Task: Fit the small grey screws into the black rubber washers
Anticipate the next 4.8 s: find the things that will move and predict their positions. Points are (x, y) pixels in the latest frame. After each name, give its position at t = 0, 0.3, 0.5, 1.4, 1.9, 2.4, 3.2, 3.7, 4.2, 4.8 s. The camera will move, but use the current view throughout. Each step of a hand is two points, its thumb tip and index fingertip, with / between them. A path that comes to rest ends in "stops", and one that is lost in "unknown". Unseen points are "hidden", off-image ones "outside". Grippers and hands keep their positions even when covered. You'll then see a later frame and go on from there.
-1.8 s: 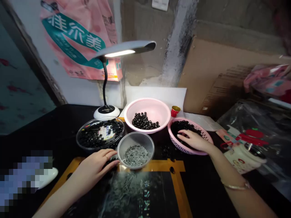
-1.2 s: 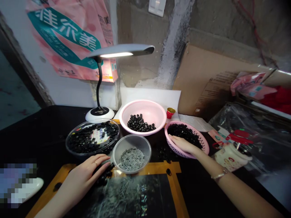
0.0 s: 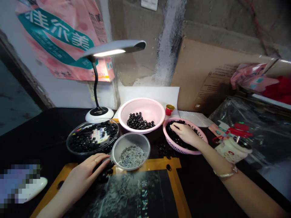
handful of black plastic caps: (173, 128) (160, 153) (162, 153) (168, 158) (168, 158) (168, 158) (168, 158) hidden hidden hidden
handful of black plastic caps: hidden hidden hidden hidden hidden hidden hidden hidden (175, 136) (160, 149)
left hand: (108, 163)/(110, 158) (107, 163)/(109, 158) (108, 163)/(110, 158) (108, 163)/(110, 159) (134, 183)/(136, 182) outside (196, 193)/(202, 184) (178, 175)/(179, 165) (173, 177)/(177, 166) (139, 177)/(148, 169)
right hand: (171, 127)/(170, 131) (157, 153)/(160, 154) (159, 156)/(160, 157) (171, 139)/(170, 134) (171, 141)/(171, 137) (172, 140)/(171, 137) (172, 141)/(171, 138) (173, 142)/(172, 139) (173, 139)/(173, 136) (158, 147)/(161, 148)

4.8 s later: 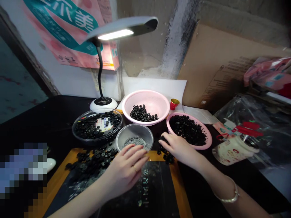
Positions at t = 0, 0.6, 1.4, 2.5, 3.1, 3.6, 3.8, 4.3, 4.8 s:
black rubber washer: hidden hidden hidden (126, 164) (130, 176) (131, 177) (131, 176) (130, 171) (131, 170)
left hand: (142, 166)/(151, 159) (133, 158)/(138, 152) (107, 180)/(111, 178) (126, 169)/(130, 163) (130, 180)/(134, 172) (132, 182)/(131, 178) (131, 181)/(131, 177) (130, 177)/(131, 170) (129, 175)/(131, 169)
right hand: (161, 140)/(164, 141) (160, 145)/(159, 141) (142, 166)/(137, 166) (140, 170)/(135, 171) (139, 170)/(137, 171) (138, 179)/(134, 179) (136, 177)/(133, 178) (152, 150)/(149, 149) (143, 168)/(141, 165)

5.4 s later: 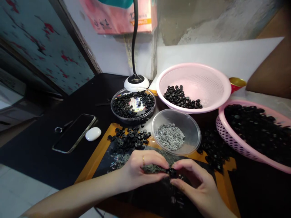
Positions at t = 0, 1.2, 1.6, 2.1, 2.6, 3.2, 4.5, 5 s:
black rubber washer: (168, 171) (169, 172) (170, 177) (170, 179) hidden hidden hidden hidden
black plastic cap: (173, 173) (172, 174) (172, 178) (172, 180) (169, 186) (178, 159) hidden hidden
black rubber washer: hidden hidden hidden hidden hidden hidden (157, 158) (162, 169)
left hand: (166, 177)/(171, 170) (166, 181)/(168, 177) (166, 185)/(169, 181) (168, 184)/(169, 183) (178, 205)/(190, 173) (145, 150)/(145, 143) (155, 161)/(163, 159) (161, 173)/(167, 167)
right hand: (173, 180)/(173, 170) (172, 177)/(172, 168) (172, 181)/(162, 179) (171, 181)/(163, 182) (173, 189)/(159, 172) (179, 163)/(174, 157) (173, 162)/(170, 163) (172, 174)/(169, 177)

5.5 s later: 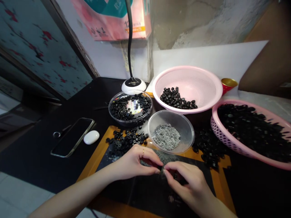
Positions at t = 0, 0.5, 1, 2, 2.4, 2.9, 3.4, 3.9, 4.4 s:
black rubber washer: (161, 168) (160, 164) (161, 166) (162, 173) (163, 173) (163, 172) (163, 172) (164, 173) (164, 178)
black plastic cap: hidden hidden (177, 169) (170, 173) (167, 173) (167, 172) (166, 172) (167, 174) (167, 179)
left hand: (160, 174)/(165, 168) (159, 172)/(161, 163) (160, 174)/(162, 163) (162, 179)/(165, 171) (163, 180)/(165, 173) (162, 179)/(164, 171) (163, 179)/(164, 173) (162, 181)/(163, 176) (161, 180)/(162, 182)
right hand: (170, 174)/(166, 174) (197, 151)/(197, 148) (182, 176)/(175, 166) (170, 178)/(168, 171) (170, 179)/(167, 171) (170, 178)/(168, 170) (169, 177)/(169, 170) (169, 176)/(167, 170) (168, 183)/(158, 182)

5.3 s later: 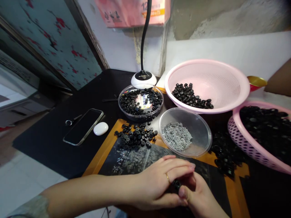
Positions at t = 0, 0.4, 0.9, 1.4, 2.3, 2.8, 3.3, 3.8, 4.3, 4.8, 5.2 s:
black plastic cap: (177, 185) (177, 187) (183, 164) hidden hidden hidden hidden hidden hidden hidden hidden
black rubber washer: hidden hidden hidden hidden (164, 156) (171, 170) (171, 174) (172, 160) (172, 160) (173, 165) (175, 170)
black plastic cap: hidden hidden hidden hidden hidden hidden hidden hidden hidden (208, 166) (183, 171)
left hand: (189, 209)/(198, 171) (187, 209)/(198, 172) (158, 152)/(158, 148) (150, 147)/(153, 146) (165, 161)/(170, 159) (171, 177)/(177, 169) (172, 182)/(174, 172) (170, 171)/(168, 158) (171, 166)/(171, 157) (173, 172)/(175, 164) (174, 178)/(178, 170)
right hand: (180, 188)/(165, 165) (181, 190)/(169, 169) (185, 170)/(178, 161) (178, 162)/(174, 159) (180, 171)/(178, 174) (178, 175)/(176, 177) (177, 177)/(174, 178) (213, 150)/(211, 145) (206, 153)/(205, 149) (205, 172)/(207, 160) (185, 179)/(184, 168)

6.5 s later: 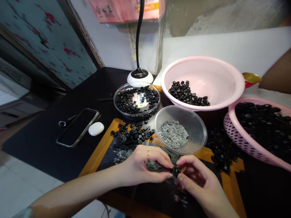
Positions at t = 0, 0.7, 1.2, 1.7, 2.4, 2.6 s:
black rubber washer: (173, 171) (173, 172) (172, 176) (173, 178) hidden hidden
black plastic cap: (176, 173) (176, 174) (176, 178) (175, 179) (175, 184) (175, 186)
left hand: (172, 178)/(173, 171) (171, 179)/(172, 177) (172, 178)/(170, 182) (171, 181)/(172, 185) (183, 206)/(195, 169) (184, 206)/(195, 170)
right hand: (178, 175)/(178, 168) (175, 178)/(177, 169) (179, 183)/(168, 169) (175, 183)/(168, 177) (178, 192)/(167, 179) (179, 192)/(167, 172)

